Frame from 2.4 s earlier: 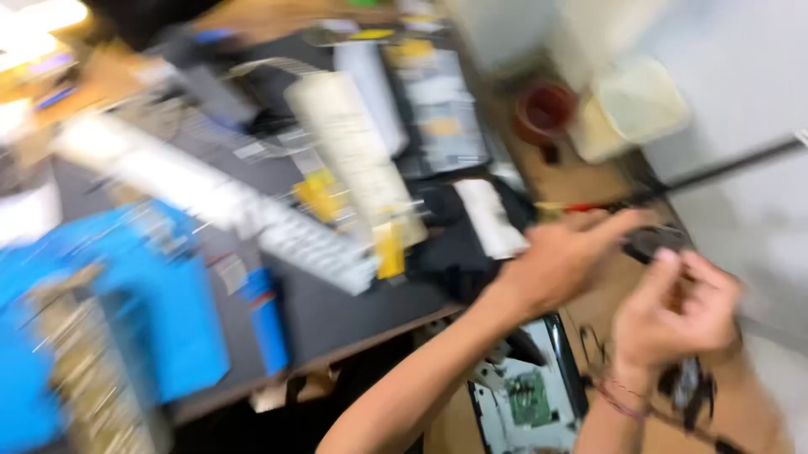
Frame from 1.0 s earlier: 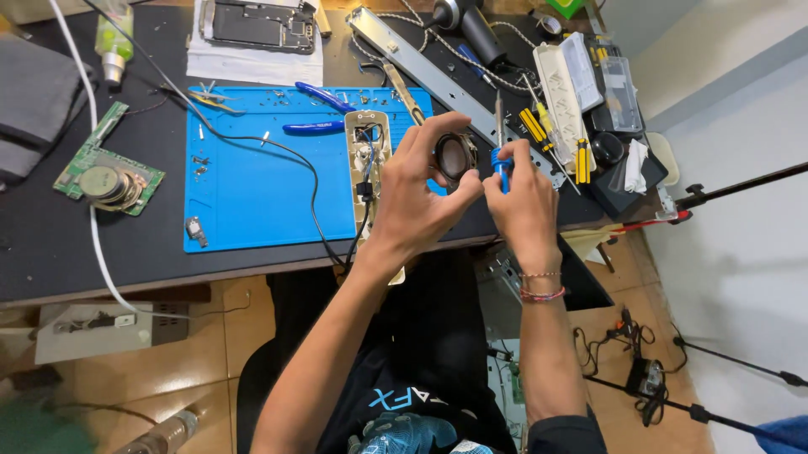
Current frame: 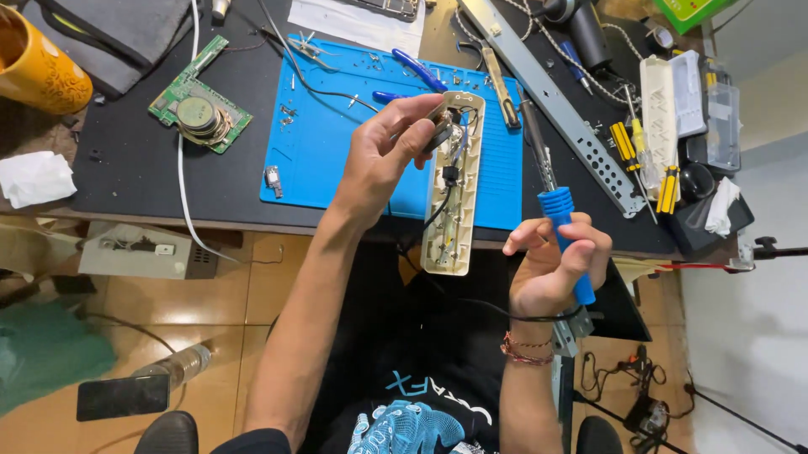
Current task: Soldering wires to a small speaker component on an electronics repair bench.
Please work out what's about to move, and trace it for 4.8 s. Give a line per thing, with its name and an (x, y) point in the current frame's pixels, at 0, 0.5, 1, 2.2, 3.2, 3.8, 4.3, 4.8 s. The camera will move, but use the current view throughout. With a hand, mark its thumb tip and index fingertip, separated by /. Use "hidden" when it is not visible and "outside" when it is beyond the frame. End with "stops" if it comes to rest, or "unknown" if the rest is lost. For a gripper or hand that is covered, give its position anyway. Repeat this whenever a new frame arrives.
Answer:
small round speaker: (437, 130) (392, 108) (309, 151) (176, 142) (394, 129) (383, 136) (367, 143) (357, 147)
blue-handled soldering iron: (555, 204) (535, 205) (490, 186) (440, 241) (569, 208) (534, 210) (529, 212) (510, 211)
left hand: (429, 125)/(437, 98) (385, 110)/(398, 80) (305, 160)/(311, 121) (165, 156)/(186, 114) (372, 146)/(398, 110) (370, 151)/(386, 141) (354, 158)/(372, 142) (344, 153)/(363, 163)
right hand: (596, 246)/(564, 234) (557, 224)/(556, 213) (498, 223)/(496, 210) (418, 257)/(409, 282) (588, 216)/(599, 205) (544, 226)/(563, 213) (531, 236)/(555, 220) (507, 236)/(532, 230)

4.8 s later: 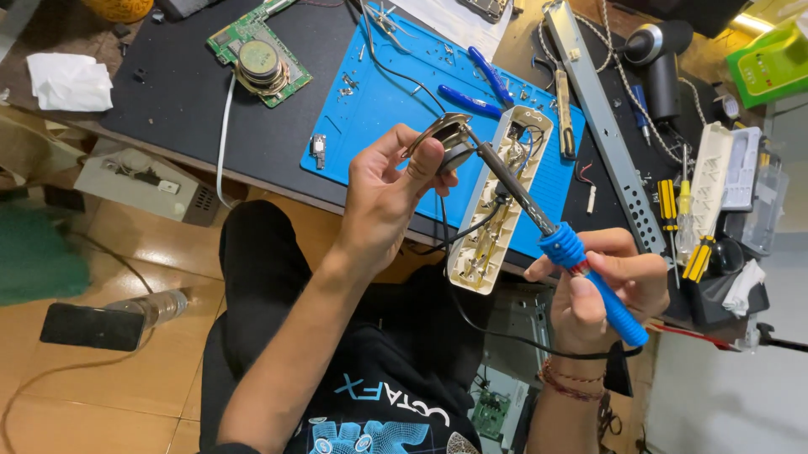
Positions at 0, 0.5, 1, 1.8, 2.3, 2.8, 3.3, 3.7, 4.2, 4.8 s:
small round speaker: (446, 143) (438, 137) (444, 139) (411, 113) (407, 110) (402, 109) (395, 102) (391, 99) (382, 104) (381, 109)
blue-handled soldering iron: (561, 243) (538, 247) (532, 260) (502, 215) (495, 190) (480, 210) (466, 188) (468, 205) (470, 179) (460, 206)
left hand: (436, 147)/(440, 160) (434, 129)/(436, 149) (451, 137)/(449, 137) (410, 122)/(418, 113) (398, 114)/(406, 113) (389, 113)/(395, 119) (386, 107)/(388, 111) (382, 102)/(385, 114) (372, 101)/(375, 110) (362, 100)/(377, 107)
right hand: (574, 274)/(600, 273) (568, 275)/(571, 276) (565, 291)/(562, 286) (515, 234)/(521, 240) (515, 206)/(516, 206) (502, 232)/(501, 216) (478, 194)/(489, 235) (486, 228)/(491, 229) (500, 192)/(494, 203) (479, 223)/(474, 222)

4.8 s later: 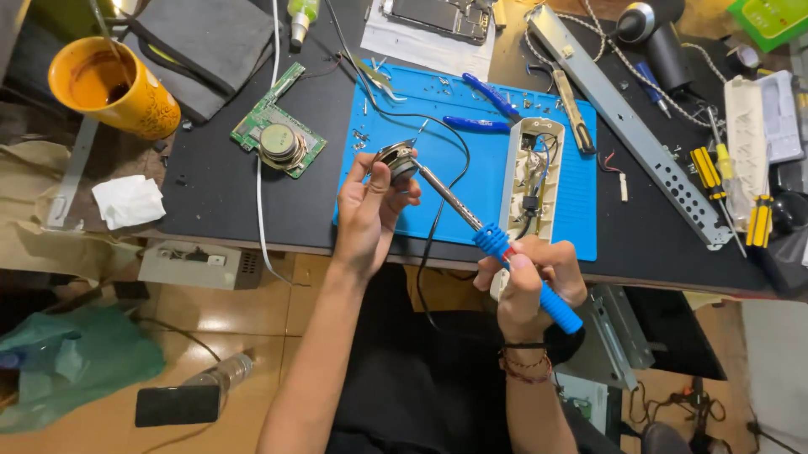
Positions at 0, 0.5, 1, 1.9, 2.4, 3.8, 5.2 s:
small round speaker: (396, 164) (420, 154) (423, 159) (413, 160) (406, 159) (158, 287) (409, 180)
blue-handled soldering iron: (492, 240) (530, 252) (508, 242) (494, 248) (479, 251) (306, 341) (522, 276)
left hand: (378, 162)/(392, 162) (407, 156)/(419, 158) (411, 162)/(419, 157) (402, 166)/(410, 158) (396, 166)/(404, 157) (149, 305)/(165, 288) (386, 188)/(402, 181)
right hand: (515, 253)/(510, 251) (555, 277)/(562, 281) (531, 264)/(532, 263) (514, 272)/(517, 266) (496, 277)/(500, 273) (326, 358)/(344, 353) (562, 296)/(552, 293)

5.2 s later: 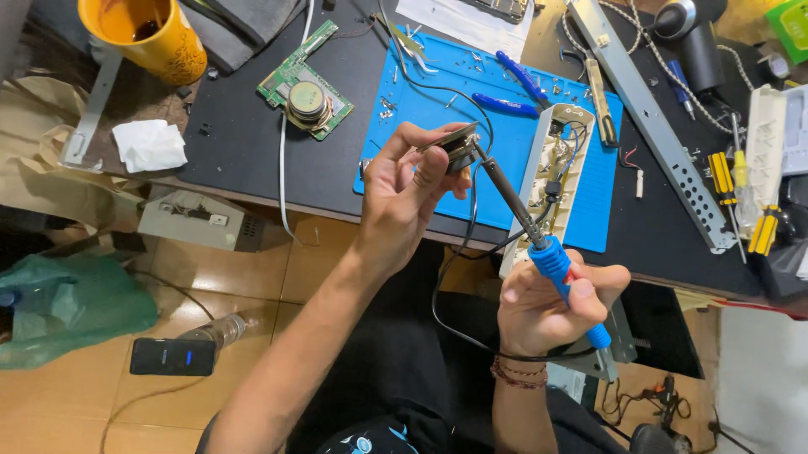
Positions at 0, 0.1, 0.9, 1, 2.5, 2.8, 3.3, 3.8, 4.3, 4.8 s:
small round speaker: (456, 149) (464, 148) (468, 146) (468, 145) (434, 126) (437, 127) (437, 127) (434, 127) stops
blue-handled soldering iron: (548, 257) (555, 257) (556, 261) (551, 261) (492, 242) (501, 238) (516, 234) (505, 237) (499, 236) (497, 232)
left hand: (434, 154)/(446, 149) (444, 154)/(455, 147) (448, 146)/(459, 142) (445, 147)/(458, 144) (428, 121)/(434, 132) (428, 124)/(436, 132) (425, 125)/(437, 131) (428, 125)/(437, 131) stops
right hand: (587, 279)/(576, 276) (591, 278)/(580, 274) (594, 287)/(585, 276) (587, 287)/(578, 281) (479, 272)/(489, 270) (493, 271)/(503, 264) (523, 261)/(535, 255) (503, 269)/(517, 262) (496, 268)/(511, 259) (501, 259)/(515, 250)

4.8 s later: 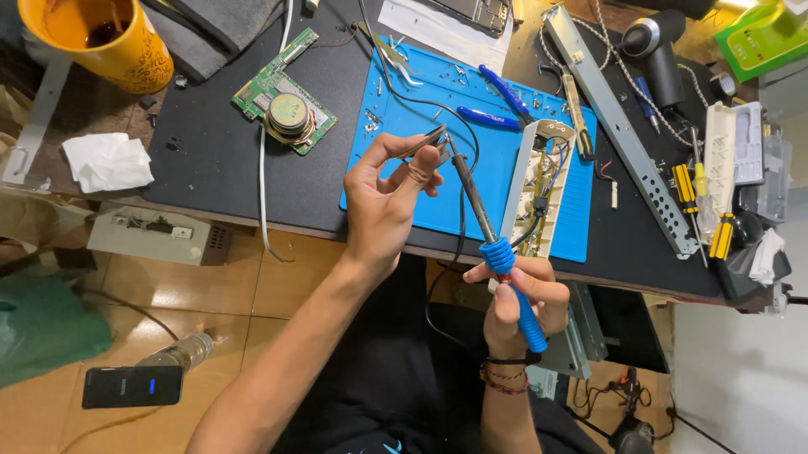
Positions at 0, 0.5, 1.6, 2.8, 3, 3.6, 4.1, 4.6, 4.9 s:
small round speaker: (428, 148) (426, 147) (434, 148) (442, 154) (444, 153) (440, 153) (433, 153) (433, 141) (440, 154)
blue-handled soldering iron: (497, 255) (503, 255) (514, 252) (540, 259) (533, 261) (523, 262) (525, 266) (561, 269) (550, 268)
left hand: (433, 153)/(432, 149) (434, 152)/(431, 146) (436, 155)/(435, 151) (421, 144)/(441, 159) (420, 143)/(441, 160) (415, 137)/(437, 158) (401, 127)/(442, 157) (416, 122)/(421, 120) (422, 140)/(436, 133)
right hand: (503, 283)/(516, 273) (516, 284)/(529, 275) (532, 277)/(535, 270) (565, 282)/(563, 277) (556, 283)/(558, 276) (535, 287)/(546, 281) (534, 294)/(546, 284) (580, 297)/(581, 286) (572, 299)/(573, 288)

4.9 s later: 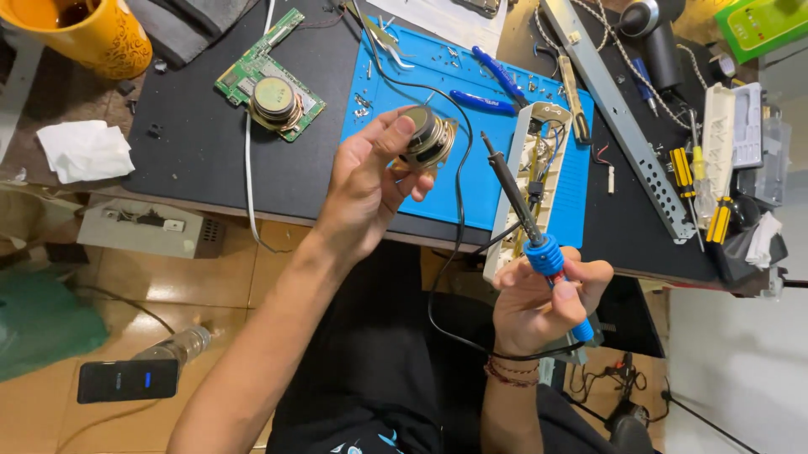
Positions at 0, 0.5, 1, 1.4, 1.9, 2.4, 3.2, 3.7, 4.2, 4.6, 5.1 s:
small round speaker: (427, 136) (416, 129) (429, 121) (432, 125) (429, 124) (429, 124) (429, 126) (423, 119) (426, 125) stops
blue-handled soldering iron: (543, 253) (532, 248) (529, 242) (520, 239) (517, 245) (523, 245) (514, 250) (509, 242) (530, 253) (520, 251) (506, 250)
left hand: (407, 120)/(423, 115) (419, 133)/(425, 116) (431, 141)/(429, 105) (431, 145)/(434, 110) (427, 143)/(432, 108) (426, 142)/(429, 112) (427, 147)/(430, 110) (419, 141)/(422, 106) stops
right hand: (565, 284)/(566, 273) (555, 272)/(557, 265) (551, 267)/(549, 260) (545, 264)/(542, 257) (542, 269)/(541, 259) (538, 270)/(544, 263) (522, 276)/(537, 267) (502, 271)/(518, 267) (544, 278)/(551, 268) (532, 280)/(543, 265) (506, 285)/(525, 270)

